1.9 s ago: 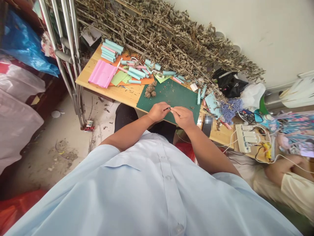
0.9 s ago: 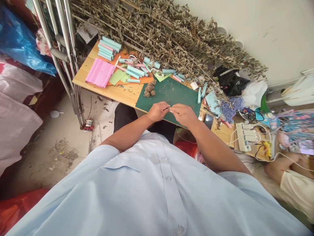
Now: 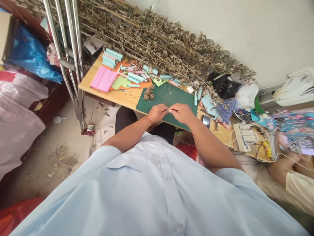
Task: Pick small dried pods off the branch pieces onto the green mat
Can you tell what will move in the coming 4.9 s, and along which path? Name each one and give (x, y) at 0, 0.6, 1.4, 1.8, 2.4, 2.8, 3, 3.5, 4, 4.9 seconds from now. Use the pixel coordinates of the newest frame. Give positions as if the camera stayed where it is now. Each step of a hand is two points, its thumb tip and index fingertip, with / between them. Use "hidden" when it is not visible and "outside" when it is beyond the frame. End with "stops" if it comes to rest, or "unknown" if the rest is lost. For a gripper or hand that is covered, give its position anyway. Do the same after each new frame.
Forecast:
right hand: (170, 110)/(167, 112) (169, 111)/(168, 111) (169, 113)/(165, 113) (169, 111)/(168, 106) (169, 113)/(164, 107) (173, 110)/(172, 105) (170, 110)/(170, 104) (169, 110)/(166, 104) (170, 112)/(167, 106) (169, 111)/(166, 106)

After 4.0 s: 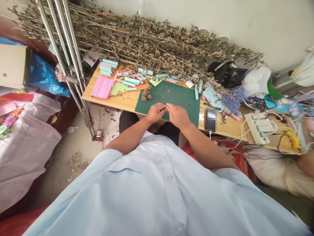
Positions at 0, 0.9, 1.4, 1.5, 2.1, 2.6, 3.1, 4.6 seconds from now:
right hand: (169, 109)/(166, 104) (168, 109)/(164, 105) (169, 108)/(170, 103) (168, 108)/(170, 102) (169, 108)/(167, 101) (169, 110)/(164, 110) (168, 111)/(164, 111) (171, 113)/(169, 112)

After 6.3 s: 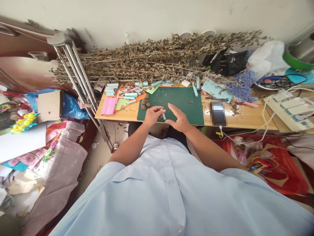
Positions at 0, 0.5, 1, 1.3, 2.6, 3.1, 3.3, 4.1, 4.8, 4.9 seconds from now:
light blue paper tube: (164, 116) (166, 119) (162, 123) (162, 122) (163, 119) (165, 121) (167, 120) (167, 117) (165, 117) (164, 117)
left hand: (166, 110)/(164, 109) (169, 115)/(169, 115) (167, 118)/(170, 122) (167, 119)/(170, 122) (167, 118)/(168, 121) (171, 120)/(169, 122) (171, 120)/(170, 121) (168, 120)/(167, 117) (165, 119)/(165, 117) (165, 120)/(165, 119)
right hand: (166, 120)/(166, 107) (165, 125)/(168, 107) (164, 130)/(167, 113) (164, 129)/(168, 112) (165, 126)/(169, 109) (170, 117)/(168, 115) (173, 113)/(169, 115) (174, 114)/(173, 114) (172, 115)/(170, 113) (171, 116)/(170, 114)

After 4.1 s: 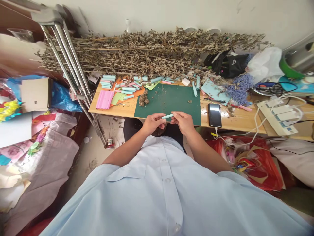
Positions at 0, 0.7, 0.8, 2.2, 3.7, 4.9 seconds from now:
light blue paper tube: (167, 117) (165, 116) (165, 116) (107, 77) (107, 75) (107, 75)
left hand: (167, 119)/(166, 116) (164, 118)/(163, 116) (164, 118)/(163, 117) (102, 87)/(103, 83) (157, 111)/(158, 112) (158, 113)/(160, 114)
right hand: (173, 113)/(171, 113) (171, 114)/(169, 112) (170, 115)/(169, 112) (172, 111)/(171, 110) (187, 99)/(188, 100) (168, 89)/(166, 84)

